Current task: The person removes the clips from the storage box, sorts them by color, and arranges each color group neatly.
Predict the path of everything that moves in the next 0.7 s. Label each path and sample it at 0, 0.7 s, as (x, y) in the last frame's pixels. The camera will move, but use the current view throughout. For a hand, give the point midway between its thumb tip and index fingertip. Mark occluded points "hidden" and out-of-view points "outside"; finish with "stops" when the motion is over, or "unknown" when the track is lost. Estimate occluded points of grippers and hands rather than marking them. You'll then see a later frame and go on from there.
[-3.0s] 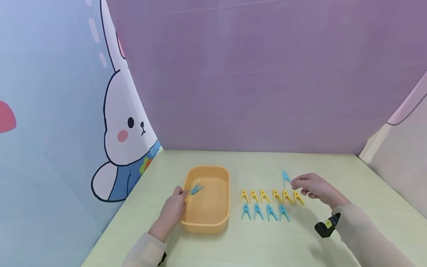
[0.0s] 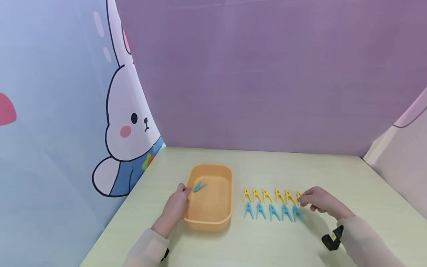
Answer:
right hand: (297, 202) (275, 178)

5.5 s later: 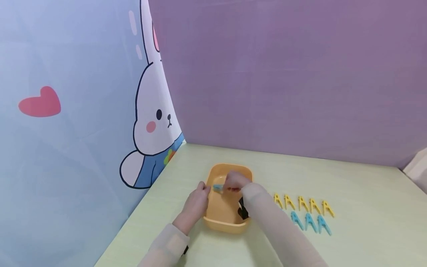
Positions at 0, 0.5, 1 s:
blue plastic clothes clip: (218, 188) (224, 178) (234, 173)
right hand: (226, 190) (231, 183) (239, 178)

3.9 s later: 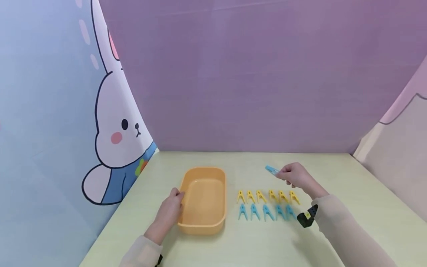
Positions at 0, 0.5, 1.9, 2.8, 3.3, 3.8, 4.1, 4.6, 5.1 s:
blue plastic clothes clip: (272, 171) (278, 171) (296, 187) (304, 200) (302, 210) stops
right hand: (277, 177) (282, 179) (299, 195) (308, 209) (307, 216) (305, 222) (304, 223) (305, 223) (306, 219)

